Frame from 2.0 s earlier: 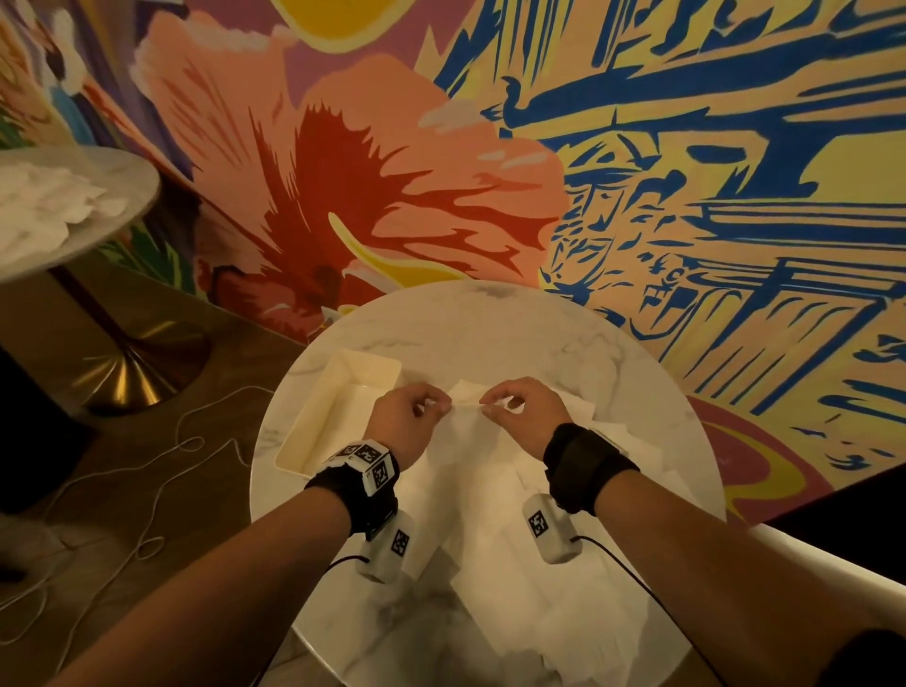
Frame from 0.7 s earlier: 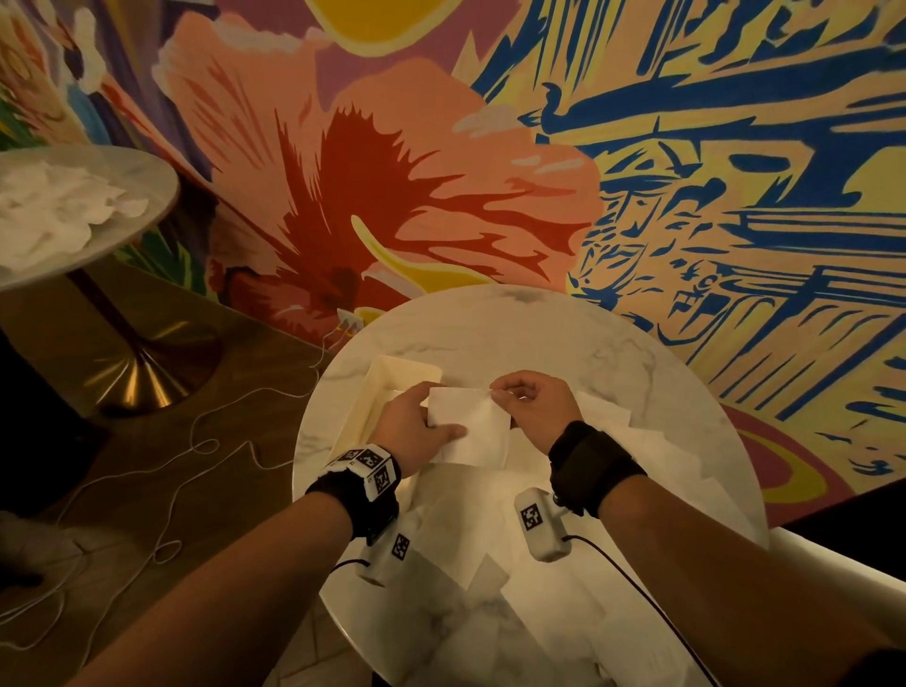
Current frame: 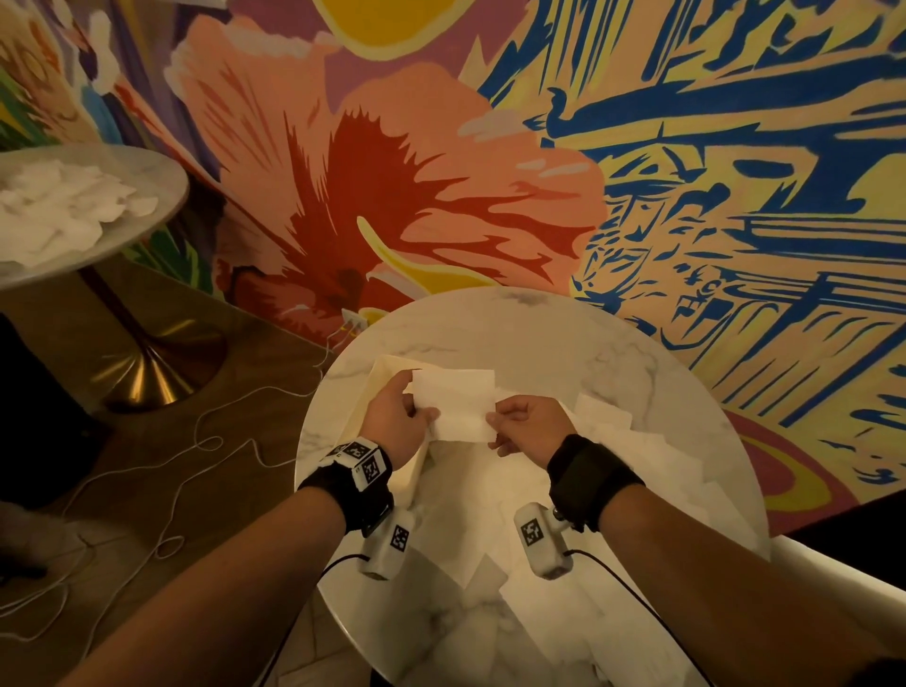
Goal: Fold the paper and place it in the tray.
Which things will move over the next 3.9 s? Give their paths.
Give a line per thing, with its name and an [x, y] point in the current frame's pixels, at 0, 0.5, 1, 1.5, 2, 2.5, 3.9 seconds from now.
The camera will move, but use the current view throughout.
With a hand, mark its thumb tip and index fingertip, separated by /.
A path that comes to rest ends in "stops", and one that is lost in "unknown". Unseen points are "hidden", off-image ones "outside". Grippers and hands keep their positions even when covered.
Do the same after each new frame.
white paper napkin: [454, 404] [430, 420] [402, 392] [404, 414] stops
left hand: [433, 407]/[420, 375] [405, 411]/[407, 382] [352, 427]/[352, 397] [350, 427]/[352, 404] [360, 407]/[357, 380] [515, 489]/[519, 484] [540, 456]/[536, 455]
right hand: [487, 418]/[491, 412] [451, 392]/[451, 392] [417, 368]/[413, 372] [408, 384]/[411, 385] [434, 361]/[436, 366] [574, 466]/[579, 476] [553, 464]/[554, 466]

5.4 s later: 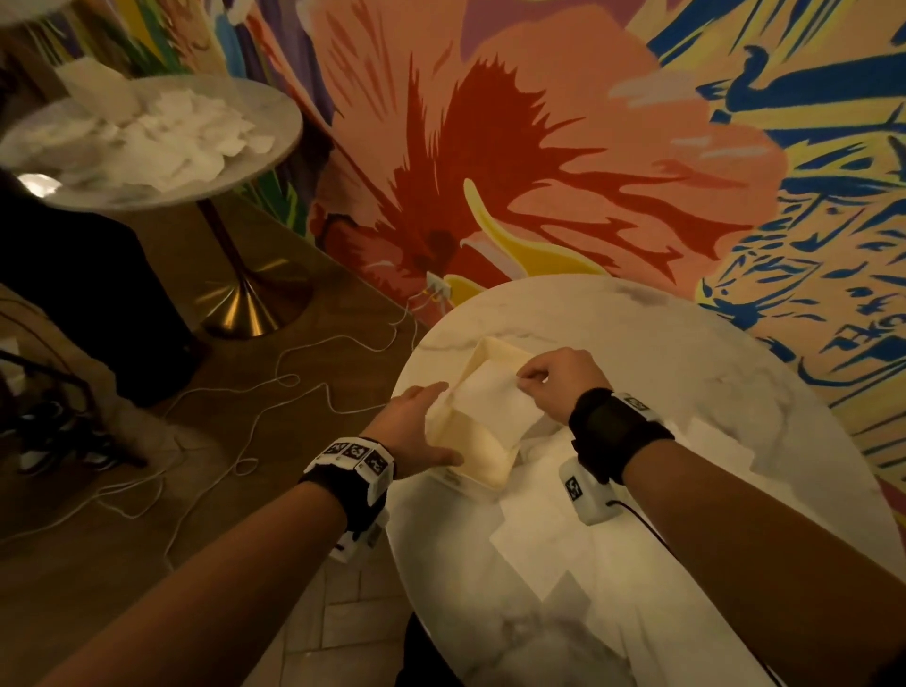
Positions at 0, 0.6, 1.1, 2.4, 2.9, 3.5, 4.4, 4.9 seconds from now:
white paper napkin: [498, 402] [472, 445] [477, 449] hidden [480, 445] stops
white paper napkin: hidden hidden hidden hidden hidden [567, 512] [595, 448] [604, 484]
left hand: [461, 458]/[444, 382] [460, 465]/[435, 392] [460, 466]/[436, 393] [537, 449]/[534, 408] [555, 530]/[533, 478] [576, 486]/[579, 459] [574, 440]/[563, 435] [595, 440]/[592, 440]
right hand: [519, 380]/[517, 379] [483, 422]/[484, 428] [487, 424]/[489, 427] [606, 424]/[603, 429] [635, 554]/[627, 528] [645, 530]/[637, 513] [624, 456]/[622, 454] [644, 454]/[639, 455]

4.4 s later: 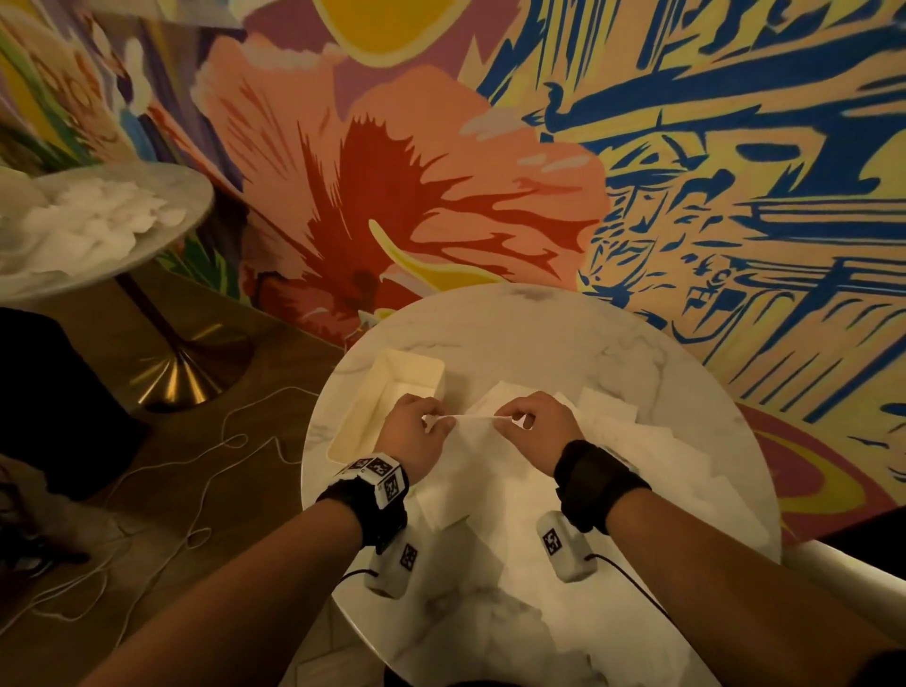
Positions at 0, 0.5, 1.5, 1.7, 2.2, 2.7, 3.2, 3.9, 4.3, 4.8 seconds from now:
white paper napkin: [476, 422] [485, 450] [399, 371] [393, 390] [396, 404] [406, 401] stops
left hand: [452, 417]/[446, 416] [466, 411]/[466, 414] [359, 436]/[347, 395] [356, 449]/[346, 404] [353, 450]/[346, 405] [354, 450]/[346, 407] [404, 409]/[402, 385] [480, 465]/[466, 429] [475, 446]/[470, 440] [470, 413]/[468, 403]
right hand: [496, 421]/[496, 421] [512, 416]/[508, 418] [416, 350]/[417, 350] [405, 365]/[403, 367] [405, 375]/[407, 377] [402, 372]/[410, 360] [467, 369]/[467, 373] [542, 501]/[535, 478] [543, 491]/[537, 477] [512, 442]/[518, 426]

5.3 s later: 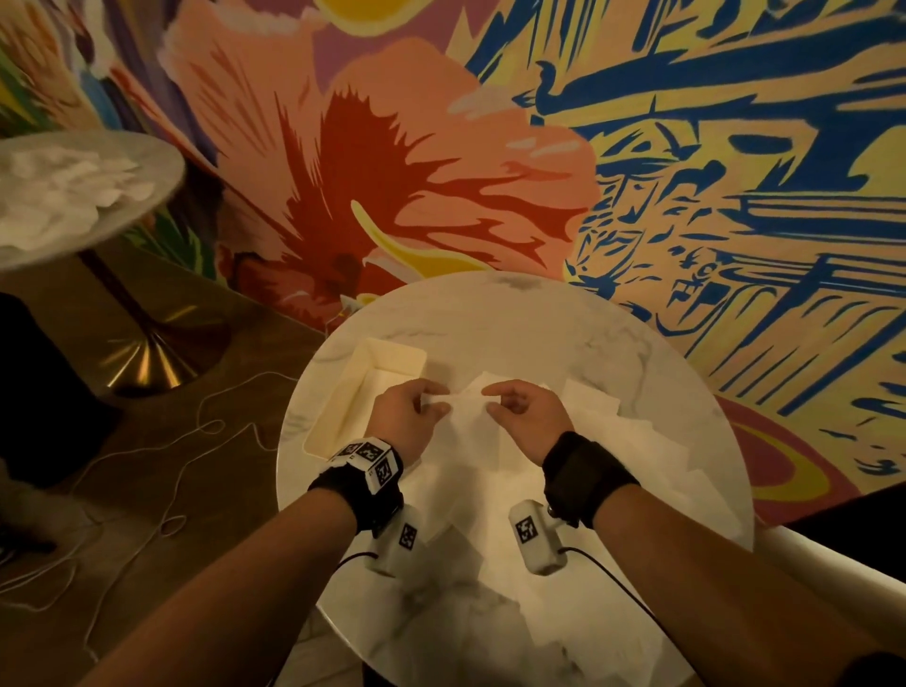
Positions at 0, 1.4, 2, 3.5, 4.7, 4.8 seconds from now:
white paper napkin: [464, 419] [435, 407] [353, 411] [364, 435] stops
white paper napkin: hidden hidden hidden hidden [450, 448] [465, 464]
left hand: [446, 403]/[448, 394] [420, 412]/[418, 390] [341, 460]/[313, 400] [431, 438]/[434, 409] [445, 431]/[444, 421] [447, 424]/[442, 414]
right hand: [490, 407]/[484, 398] [470, 382]/[469, 383] [387, 390]/[386, 393] [484, 416]/[478, 416] [503, 456]/[503, 440] [500, 430]/[504, 416]

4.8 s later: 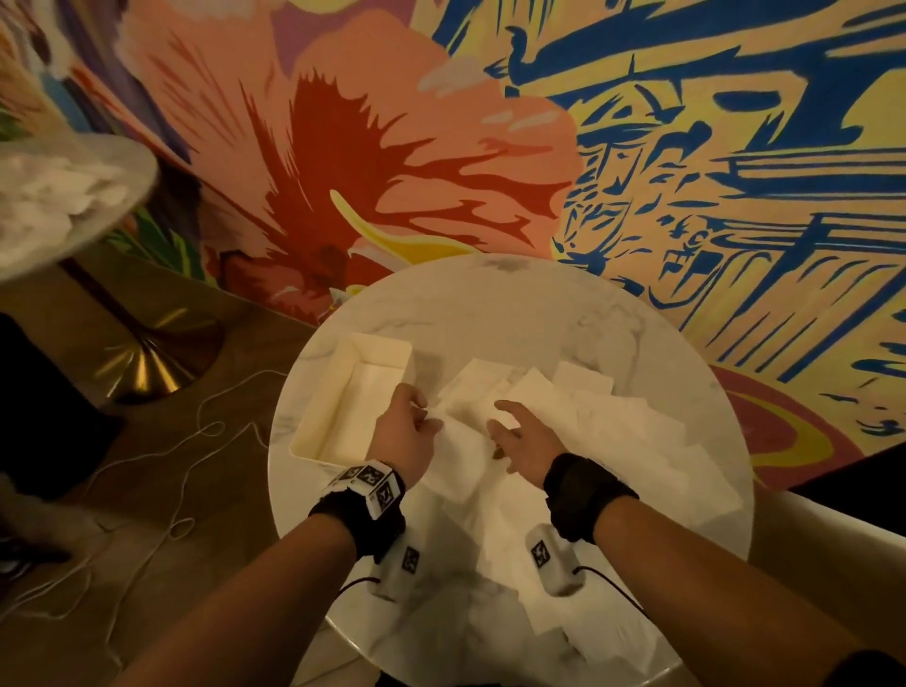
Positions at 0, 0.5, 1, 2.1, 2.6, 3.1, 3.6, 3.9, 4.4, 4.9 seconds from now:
white paper napkin: [453, 456] [464, 419] [468, 427] [365, 400] [362, 382] [367, 392] stops
left hand: [433, 417]/[427, 407] [440, 409]/[445, 397] [460, 410]/[462, 413] [341, 409]/[325, 414] [307, 426]/[306, 411] [309, 429]/[309, 414] [307, 429]/[307, 413] [312, 419]/[307, 388] [454, 448]/[459, 431] [520, 526]/[505, 489]
right hand: [488, 420]/[492, 404] [484, 422]/[482, 406] [475, 412]/[474, 411] [384, 372]/[385, 371] [373, 355]/[375, 358] [376, 367]/[377, 368] [378, 358]/[380, 339] [389, 342]/[391, 336] [530, 422]/[529, 417] [586, 517]/[592, 514]

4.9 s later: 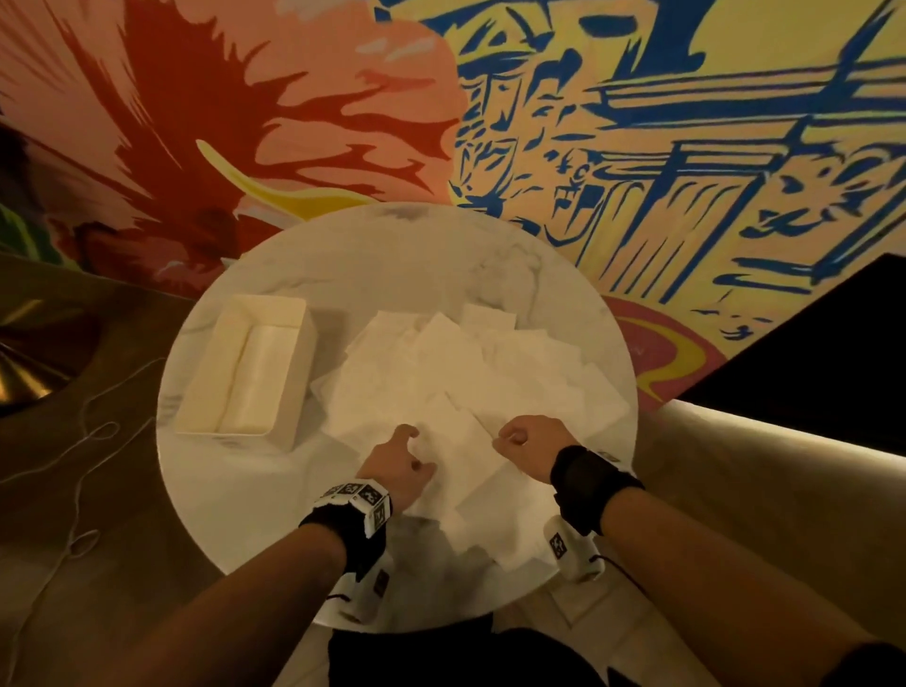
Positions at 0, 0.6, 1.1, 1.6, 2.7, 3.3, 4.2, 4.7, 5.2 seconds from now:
white paper napkin: [462, 445] [474, 398] [449, 378] [414, 378] [259, 335] [241, 398] [253, 399] stops
left hand: [435, 461]/[419, 431] [475, 429]/[427, 371] [416, 382]/[420, 377] [416, 366]/[414, 365] [234, 371]/[224, 353] [179, 419]/[183, 378] [197, 375]/[180, 332] [376, 408]/[389, 392] [451, 447]/[437, 430]
right hand: [495, 442]/[501, 439] [501, 378]/[495, 385] [463, 376]/[470, 351] [427, 370]/[425, 370] [296, 304]/[297, 305] [253, 370]/[258, 371] [280, 315]/[280, 323] [475, 372]/[478, 377] [508, 435]/[506, 420]

